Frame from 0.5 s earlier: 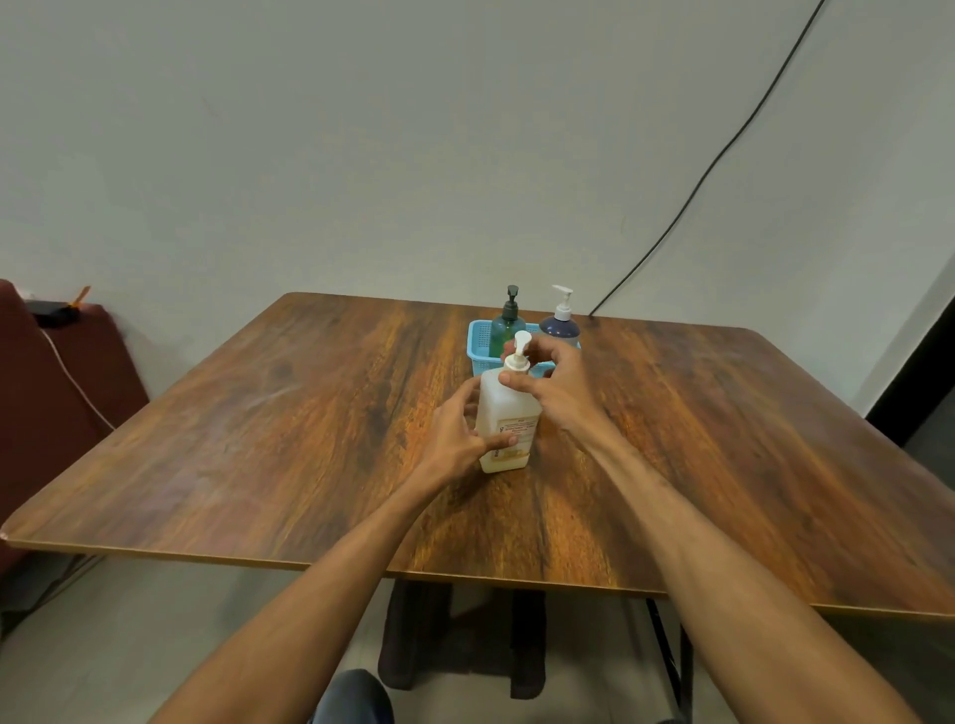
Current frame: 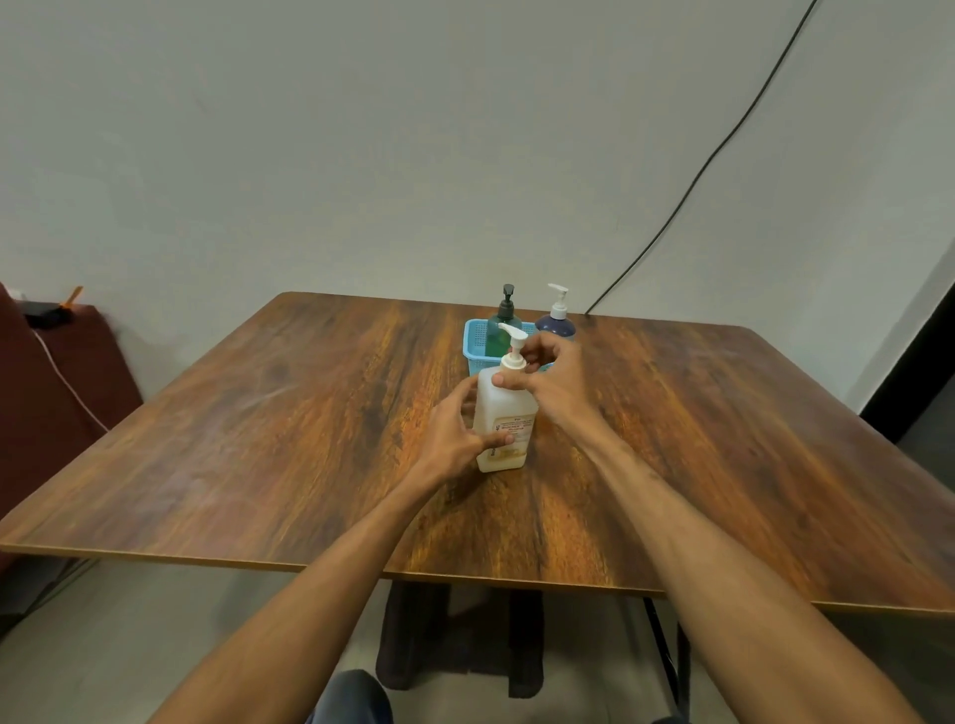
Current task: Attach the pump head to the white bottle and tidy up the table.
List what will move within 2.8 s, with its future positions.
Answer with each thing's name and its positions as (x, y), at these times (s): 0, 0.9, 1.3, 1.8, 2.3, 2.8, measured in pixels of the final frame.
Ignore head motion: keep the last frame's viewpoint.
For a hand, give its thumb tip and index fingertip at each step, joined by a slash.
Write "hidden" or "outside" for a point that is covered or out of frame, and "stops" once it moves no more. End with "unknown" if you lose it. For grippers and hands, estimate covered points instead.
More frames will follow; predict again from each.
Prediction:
white plastic bottle: (506, 421) (512, 399) (565, 291) (723, 251) (747, 300) (754, 314)
white pump head: (515, 345) (516, 332) (575, 234) (727, 207) (748, 275) (758, 289)
left hand: (513, 436)/(487, 377) (507, 424)/(500, 375) (562, 310)/(548, 272) (731, 264)/(704, 239) (748, 314)/(734, 291) (752, 331)/(739, 307)
right hand: (495, 377)/(513, 354) (516, 425)/(518, 370) (569, 311)/(577, 268) (729, 265)/(727, 231) (754, 312)/(752, 284) (755, 332)/(761, 285)

